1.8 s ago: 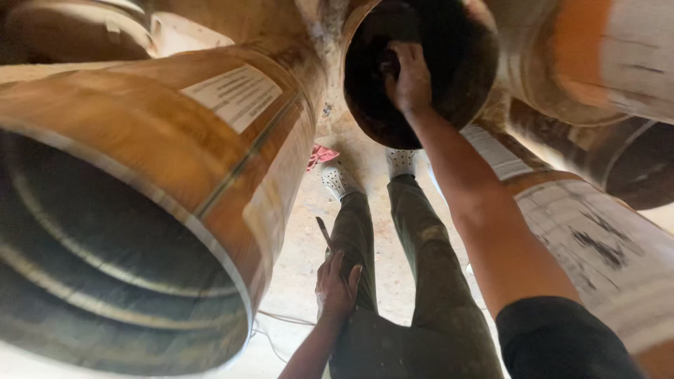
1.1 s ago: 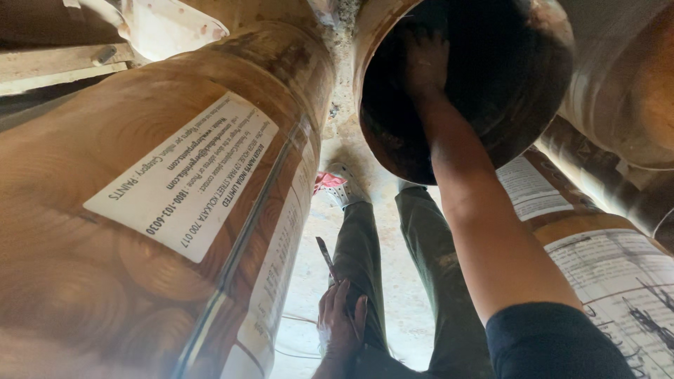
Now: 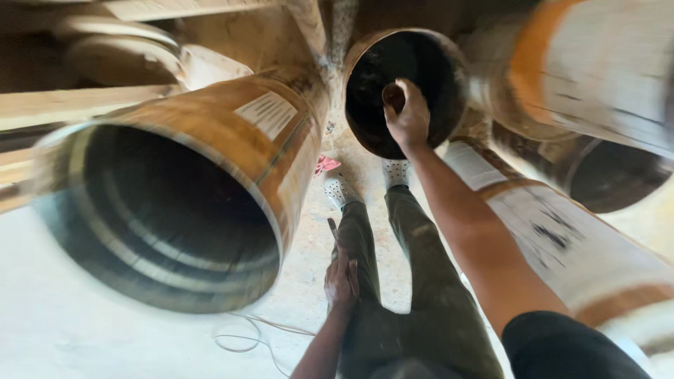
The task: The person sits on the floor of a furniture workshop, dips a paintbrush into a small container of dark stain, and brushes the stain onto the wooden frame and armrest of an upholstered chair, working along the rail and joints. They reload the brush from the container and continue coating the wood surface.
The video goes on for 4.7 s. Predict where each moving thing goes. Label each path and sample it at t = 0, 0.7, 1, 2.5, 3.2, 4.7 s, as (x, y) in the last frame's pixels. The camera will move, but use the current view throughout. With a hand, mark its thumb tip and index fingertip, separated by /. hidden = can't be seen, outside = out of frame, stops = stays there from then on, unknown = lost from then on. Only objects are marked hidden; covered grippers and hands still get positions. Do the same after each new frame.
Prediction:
flat paintbrush with long purple handle: (337, 241) outside outside outside outside outside
small round cup of dark stain: (394, 97) (449, 325) outside outside outside outside
left hand: (359, 247)/(343, 228) outside outside outside outside outside
right hand: (378, 91)/(394, 56) (425, 332)/(473, 312) outside outside outside outside

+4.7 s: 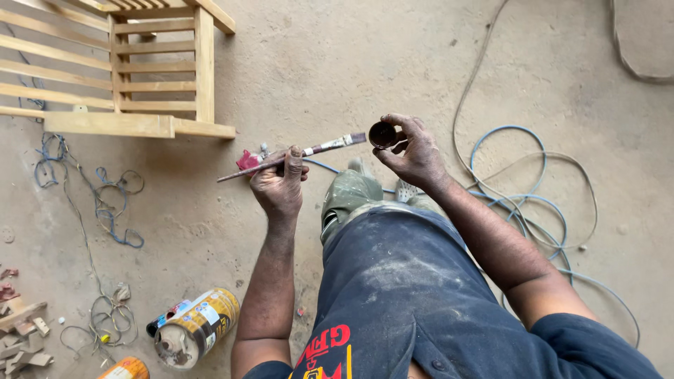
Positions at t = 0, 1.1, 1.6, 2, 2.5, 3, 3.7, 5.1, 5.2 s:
flat paintbrush with long purple handle: (293, 157) outside outside outside outside outside outside outside outside
small round cup of dark stain: (383, 135) outside outside outside outside outside outside outside outside
left hand: (295, 150)/(297, 152) outside outside outside outside outside outside outside outside
right hand: (377, 150)/(385, 119) outside outside outside outside outside outside outside outside

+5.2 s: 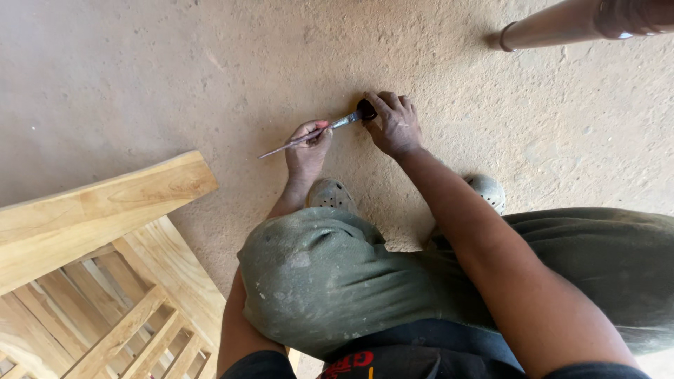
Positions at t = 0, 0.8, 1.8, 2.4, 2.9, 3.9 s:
flat paintbrush with long purple handle: (312, 135) (281, 127) outside outside outside outside
small round cup of dark stain: (366, 109) (366, 105) (393, 101) stops
left hand: (340, 104)/(335, 94) (316, 88)/(304, 71) outside outside outside outside
right hand: (354, 117)/(355, 73) (351, 114)/(354, 57) (388, 204)/(359, 168) (382, 201)/(361, 166) (391, 202)/(362, 163) (387, 197)/(365, 163)

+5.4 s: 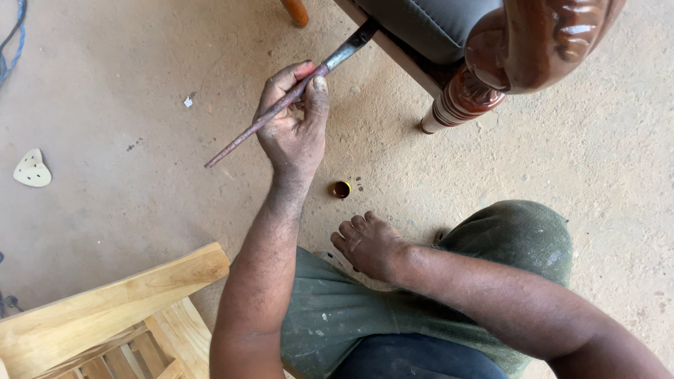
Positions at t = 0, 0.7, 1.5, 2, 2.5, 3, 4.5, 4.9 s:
flat paintbrush with long purple handle: (292, 95) (286, 89) (297, 102) (335, 131) (320, 120) (277, 76) (243, 30) (239, 28)
left hand: (317, 83)/(308, 68) (310, 75)/(301, 60) (323, 88)/(317, 76) (369, 119)/(360, 104) (349, 105)/(342, 95) (302, 62)/(292, 46) outside outside
right hand: (358, 263)/(341, 237) (362, 264)/(340, 236) (358, 264)/(339, 235) (357, 269)/(336, 235) (358, 269)/(338, 236) (360, 270)/(342, 236) (368, 265)/(348, 229) (369, 262)/(349, 226)

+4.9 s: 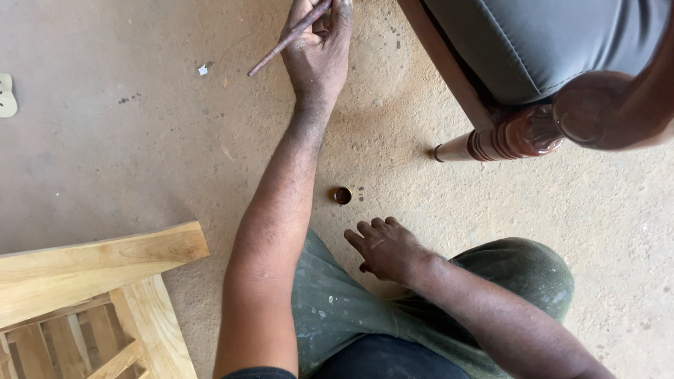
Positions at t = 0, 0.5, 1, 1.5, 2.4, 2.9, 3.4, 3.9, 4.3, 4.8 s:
flat paintbrush with long purple handle: (316, 13) outside (290, 40) (256, 158) (256, 190) (238, 216) outside hidden hidden hidden
small round cup of dark stain: (342, 196) (342, 196) (342, 196) (342, 196) (342, 192) (340, 258) outside hidden hidden hidden
left hand: outside outside (313, 28)/(312, 20) (268, 144)/(273, 135) (276, 178)/(268, 150) (250, 178)/(239, 153) outside unknown
right hand: (362, 273)/(349, 232) (365, 270)/(351, 230) (356, 249)/(347, 212) (338, 201)/(361, 155) (323, 192)/(341, 160) (314, 259)/(340, 209) outside unknown

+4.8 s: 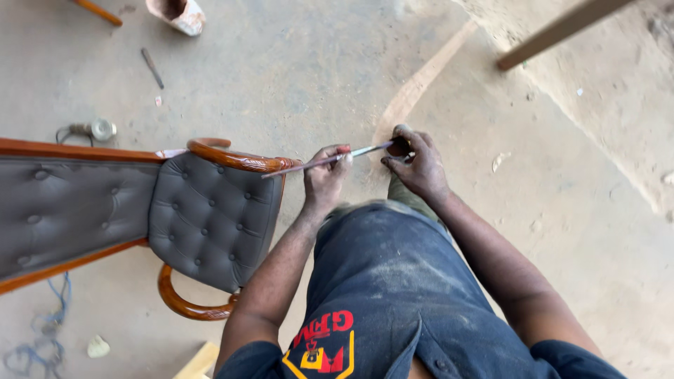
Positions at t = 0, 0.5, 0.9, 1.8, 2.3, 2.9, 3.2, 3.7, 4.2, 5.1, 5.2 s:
flat paintbrush with long purple handle: (327, 160) (304, 78) (250, 69) (266, 77) (252, 89) (249, 96) (273, 114) (330, 136) (313, 131) (273, 146) (272, 147)
small round cup of dark stain: (399, 147) (346, 12) outside (242, 95) (259, 109) stops
left hand: (348, 159)/(346, 152) (321, 61)/(313, 56) (251, 48)/(247, 50) (255, 77)/(254, 80) (242, 91)/(236, 95) (242, 94)/(241, 100) (269, 111)/(267, 118) (326, 131)/(328, 140) (315, 125)/(316, 136) (266, 154)/(262, 157) (265, 155)/(261, 157)
right hand: (386, 162)/(397, 132) (344, 34)/(338, 3) outside (250, 99)/(236, 104) (266, 116)/(256, 116) (271, 132)/(266, 132) (280, 143)/(274, 143) (282, 133)/(273, 135) (284, 135)/(276, 139) (280, 71)/(287, 93) (279, 71)/(287, 93)

